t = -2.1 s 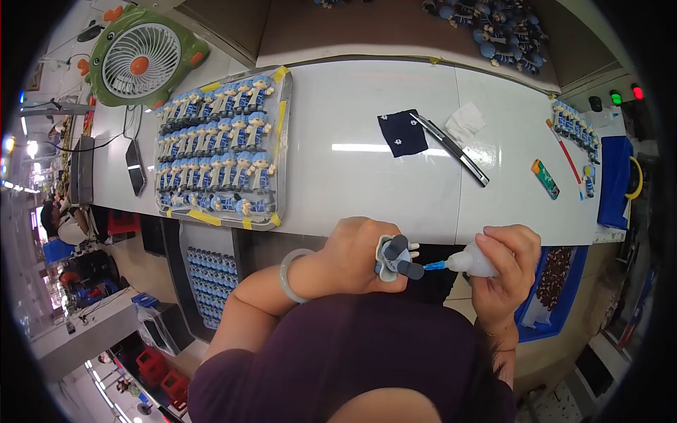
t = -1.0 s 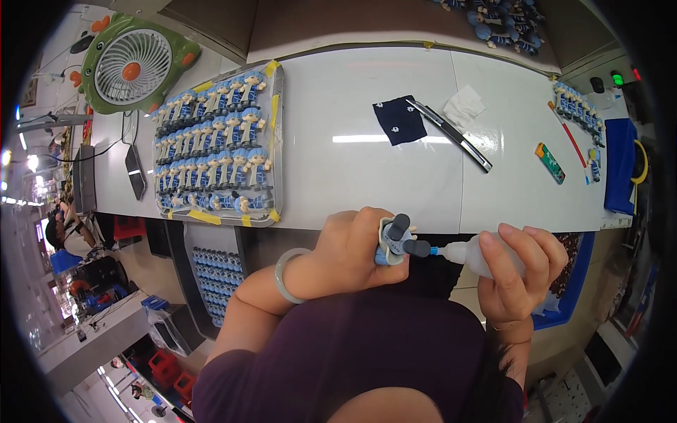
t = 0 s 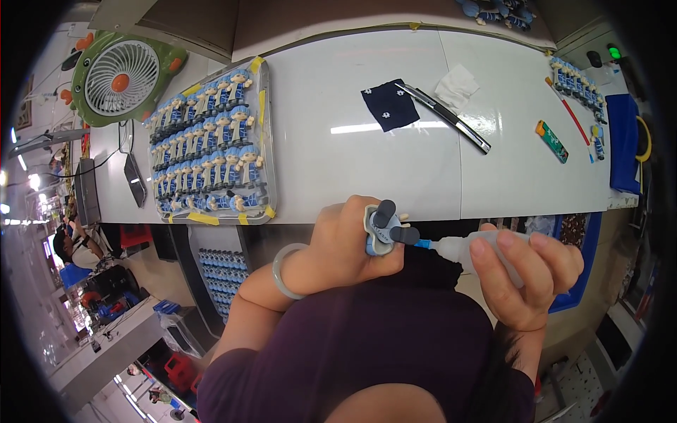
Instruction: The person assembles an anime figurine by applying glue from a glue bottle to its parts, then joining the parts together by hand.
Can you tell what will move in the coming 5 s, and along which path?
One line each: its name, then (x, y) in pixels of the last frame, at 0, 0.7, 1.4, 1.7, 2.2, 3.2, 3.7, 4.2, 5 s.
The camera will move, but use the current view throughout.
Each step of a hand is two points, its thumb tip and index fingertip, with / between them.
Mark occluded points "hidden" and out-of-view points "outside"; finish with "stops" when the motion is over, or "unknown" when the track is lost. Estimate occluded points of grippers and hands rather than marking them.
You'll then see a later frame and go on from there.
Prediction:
translucent glue bottle with blue needle tip: (481, 252) (521, 147) (513, 146) (509, 186) (487, 228) (489, 244) (489, 245) (519, 209) (511, 110)
blue-haired anime figurine with cape: (383, 228) (374, 210) (377, 241) (378, 241) (403, 239) (411, 239) (413, 233) (399, 211) (290, 170)
left hand: (393, 243)/(387, 214) (398, 240)/(388, 203) (391, 256)/(384, 240) (402, 257)/(389, 230) (401, 253)/(401, 219) (411, 250)/(401, 217) (410, 244)/(403, 211) (399, 235)/(394, 199) (297, 199)/(275, 165)
right hand: (482, 256)/(473, 252) (508, 154)/(516, 133) (501, 151)/(509, 134) (491, 195)/(501, 168) (473, 227)/(481, 205) (494, 239)/(483, 229) (492, 242)/(483, 233) (509, 199)/(515, 182) (501, 114)/(506, 99)

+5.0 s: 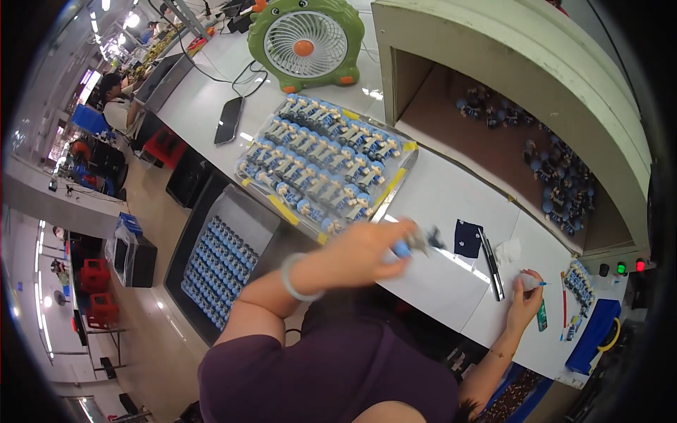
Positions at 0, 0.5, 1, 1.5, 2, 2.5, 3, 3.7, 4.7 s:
left hand: (405, 260)/(412, 233) (351, 119)/(336, 110) (334, 135)/(352, 109) (329, 138)/(352, 113) (320, 130)/(343, 111) (323, 132)/(343, 113) (323, 139)/(352, 114) (331, 133)/(349, 111) (505, 109)/(509, 95)

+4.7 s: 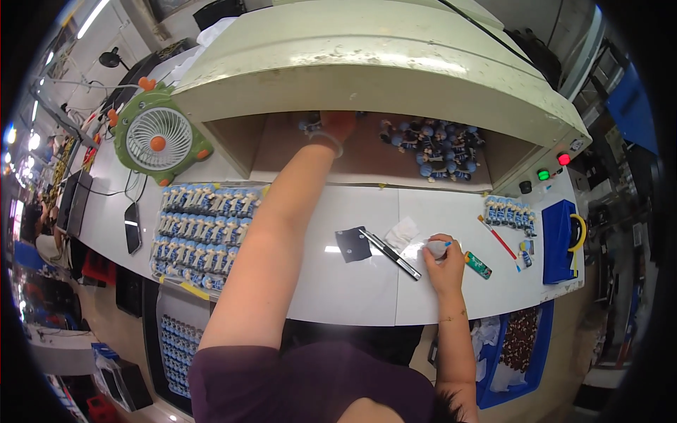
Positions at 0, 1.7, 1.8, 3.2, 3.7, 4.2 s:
translucent glue bottle with blue needle tip: (436, 249) (405, 261) (405, 261) (402, 305) (391, 327) (393, 329)
blue-haired anime figurine with cape: hidden (356, 323) (356, 322) (340, 338) (345, 336) (347, 337)
left hand: (352, 104)/(351, 89) (334, 308)/(348, 317) (334, 309)/(348, 316) (355, 352)/(351, 319) (360, 352)/(356, 318) (361, 351)/(356, 320)
right hand: (427, 251)/(435, 242) (366, 347)/(372, 323) (368, 345)/(373, 321) (406, 308)/(408, 289) (411, 326)/(406, 319) (413, 328)/(407, 324)

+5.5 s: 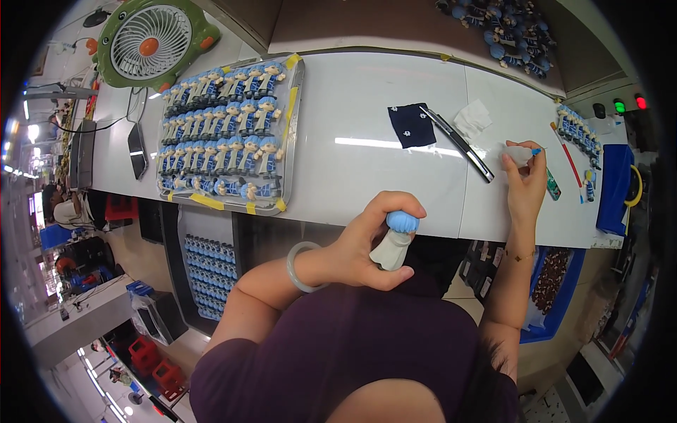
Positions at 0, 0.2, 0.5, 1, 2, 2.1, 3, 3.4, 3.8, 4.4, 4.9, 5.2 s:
translucent glue bottle with blue needle tip: (518, 155) (514, 155) (514, 155) (514, 155) (514, 155) (514, 155) (476, 239) (481, 246) (479, 251) (481, 246) (506, 209) (482, 209)
blue-haired anime figurine with cape: (395, 242) (387, 227) (400, 214) (438, 230) (415, 227) (413, 226) (410, 228) (408, 227) (408, 232) (403, 230) (394, 222) (412, 228)
left hand: (406, 277)/(418, 212) (396, 270)/(411, 200) (397, 252)/(397, 179) (408, 249)/(414, 210) (417, 265)/(411, 223) (417, 261)/(409, 222) (418, 244)/(413, 210) (409, 239)/(406, 211) (410, 240)/(410, 214) (411, 241)/(407, 212) (415, 254)/(411, 223) (390, 234)/(417, 260)
right hand: (507, 158)/(518, 145) (508, 164)/(531, 151) (415, 267)/(429, 211) (459, 239)/(458, 229) (520, 178)/(553, 161) (518, 160)/(548, 142) (464, 243)/(473, 222) (484, 245)/(488, 230) (489, 252)/(481, 241) (492, 244)/(491, 230) (487, 219)/(497, 198) (450, 224)/(466, 198)

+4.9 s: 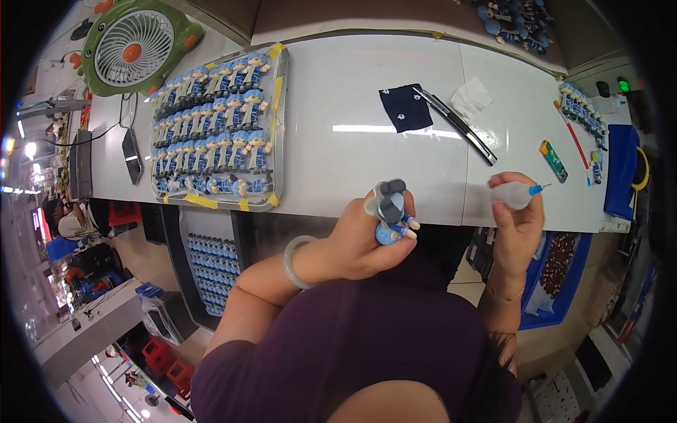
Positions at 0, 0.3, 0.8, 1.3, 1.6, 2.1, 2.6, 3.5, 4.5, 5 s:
translucent glue bottle with blue needle tip: (512, 195) (483, 195) (499, 189) (506, 218) (481, 246) (484, 255) (485, 255) (482, 257) (507, 228) (495, 232)
blue-haired anime figurine with cape: (390, 213) (409, 218) (434, 217) (408, 225) (412, 235) (416, 242) (418, 242) (417, 239) (404, 212) (402, 219)
left hand: (414, 246)/(408, 212) (385, 226)/(417, 252) (411, 216)/(433, 215) (403, 268)/(416, 227) (407, 272)/(415, 237) (413, 267)/(415, 240) (414, 267)/(419, 240) (413, 266)/(417, 238) (403, 265)/(418, 224) (393, 266)/(415, 224)
right hand: (491, 205)/(502, 182) (451, 212)/(467, 183) (452, 220)/(477, 183) (479, 236)/(498, 203) (460, 251)/(473, 226) (484, 245)/(488, 236) (488, 249)/(487, 239) (487, 243)/(487, 247) (483, 229)/(500, 208) (472, 232)/(487, 209)

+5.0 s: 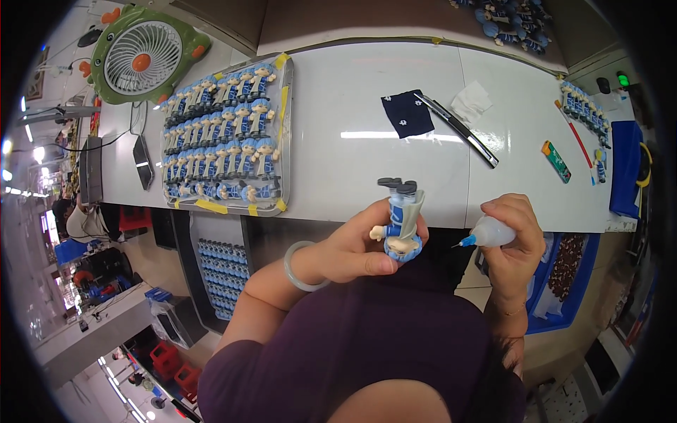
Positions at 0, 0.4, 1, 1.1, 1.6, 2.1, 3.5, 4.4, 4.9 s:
translucent glue bottle with blue needle tip: (492, 233) (493, 237) (490, 243) (489, 244) (492, 247) (486, 250) (512, 124) stops
blue-haired anime figurine with cape: (402, 222) (387, 230) (399, 241) (397, 238) (402, 241) (403, 242) (439, 218) (445, 229) (444, 223)
left hand: (393, 267)/(416, 227) (394, 291)/(400, 224) (380, 298)/(419, 245) (375, 296)/(417, 242) (379, 303)/(418, 237) (379, 303)/(420, 238) (415, 256)/(432, 196) (421, 270)/(438, 217) (421, 265)/(436, 213)
right hand: (473, 235)/(487, 211) (478, 235)/(490, 214) (481, 239)/(489, 220) (482, 239)/(490, 221) (500, 243)/(497, 230) (497, 249)/(492, 239) (453, 231)/(428, 238) (448, 243)/(412, 226) (440, 236)/(412, 224)

